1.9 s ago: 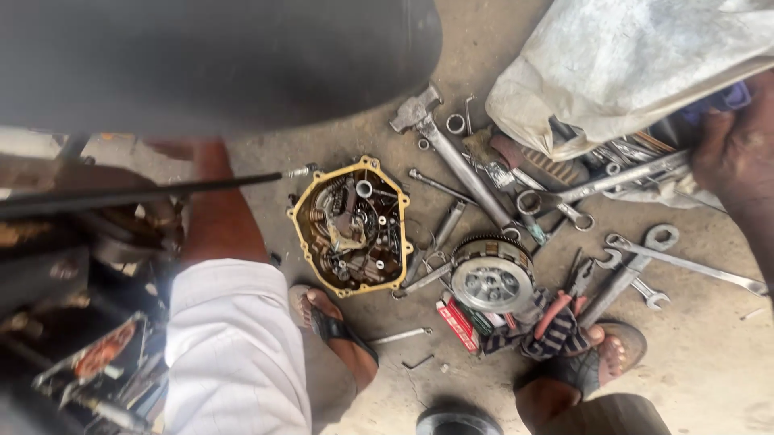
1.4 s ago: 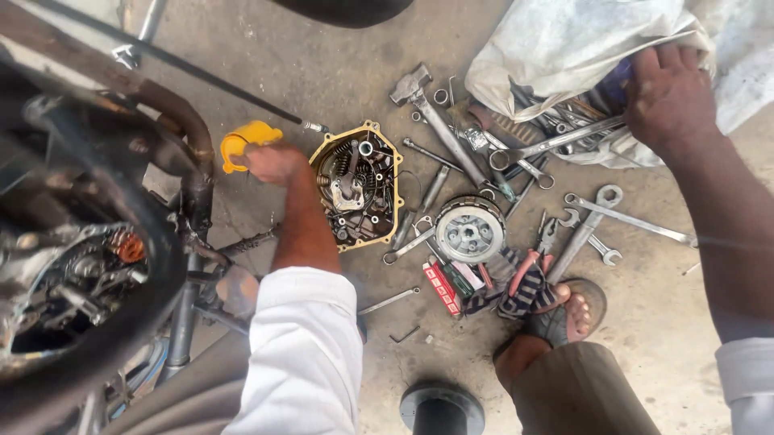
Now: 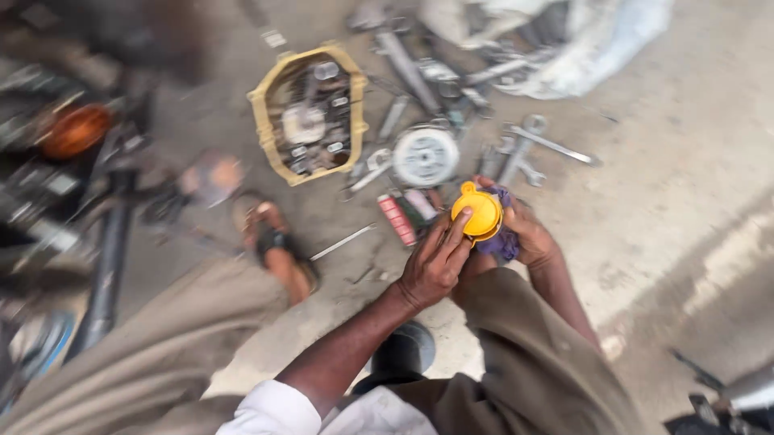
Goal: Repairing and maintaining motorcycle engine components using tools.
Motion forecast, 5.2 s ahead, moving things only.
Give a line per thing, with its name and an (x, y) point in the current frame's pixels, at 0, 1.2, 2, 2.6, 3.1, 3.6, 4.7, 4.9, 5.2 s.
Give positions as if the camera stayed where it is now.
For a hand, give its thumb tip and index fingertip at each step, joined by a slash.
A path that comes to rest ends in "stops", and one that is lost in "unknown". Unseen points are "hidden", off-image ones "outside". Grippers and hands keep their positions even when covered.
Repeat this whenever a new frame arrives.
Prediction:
yellow plastic container: (480, 217) (604, 137) (626, 181) (531, 219) (521, 215) stops
round yellow lid with tab: (474, 211) (591, 86) (598, 103) (598, 103) (598, 103) (598, 103) (561, 105) (559, 103) (549, 103)
purple rag: (501, 236) (632, 155) (640, 210) (541, 257) (542, 248) stops
bunch of bolts and small metal parts: hidden (641, 93) (632, 127) (632, 127) (632, 127) (632, 127) (632, 127) (632, 127) (596, 123)
long slim combination wrench: (553, 145) (553, 145) (553, 145) (553, 145) (553, 145) (509, 174) (452, 180) stops
thick flat ring spanner: (520, 151) (520, 151) (520, 151) (520, 151) (520, 151) (492, 144) (458, 178) stops
left hand: (461, 246)/(463, 236) (576, 111)/(569, 79) (548, 110)/(558, 81) (545, 242)/(547, 189) (516, 191)/(538, 160) (494, 182)/(507, 168) (521, 127)/(533, 106) (528, 121)/(535, 93) (523, 107)/(520, 92)
right hand: (510, 209)/(482, 180) (633, 127)/(637, 119) (663, 182)/(665, 173) (560, 238)/(557, 224) (580, 219)/(590, 216) (581, 191)/(585, 186) (588, 162)/(593, 156) (560, 158)/(598, 140) (547, 155)/(576, 130)

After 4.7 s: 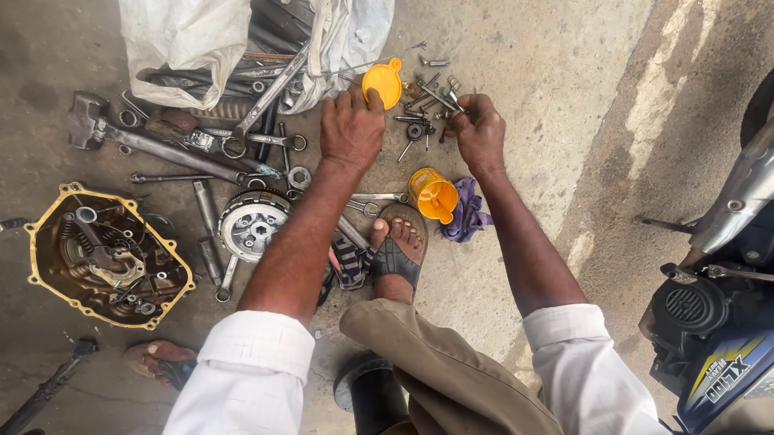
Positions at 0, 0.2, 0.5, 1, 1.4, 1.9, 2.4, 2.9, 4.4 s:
round yellow lid with tab: (382, 86) (378, 86) (370, 90) (389, 245) (410, 260) (420, 257) (417, 258) (416, 261) (389, 242)
bunch of bolts and small metal parts: (426, 106) (426, 106) (413, 102) (417, 116) (417, 116) (417, 116) (417, 116) (417, 116) (389, 116)
short steel rod: (438, 97) (432, 101) (421, 99) (428, 108) (464, 196) (418, 203) (424, 200) (303, 149) (303, 149)
left hand: (369, 118)/(366, 91) (369, 110)/(358, 80) (355, 101)/(343, 86) (383, 236)/(380, 224) (414, 246)/(405, 235) (417, 240)/(410, 230) (414, 238)/(408, 227) (415, 239)/(410, 227) (307, 162)/(295, 149)
right hand: (455, 112)/(457, 104) (426, 125)/(449, 88) (412, 130)/(424, 89) (436, 119)/(437, 103) (456, 205)/(455, 193) (435, 224)/(432, 209) (455, 217)/(443, 200) (459, 211)/(440, 205) (391, 125)/(386, 104)

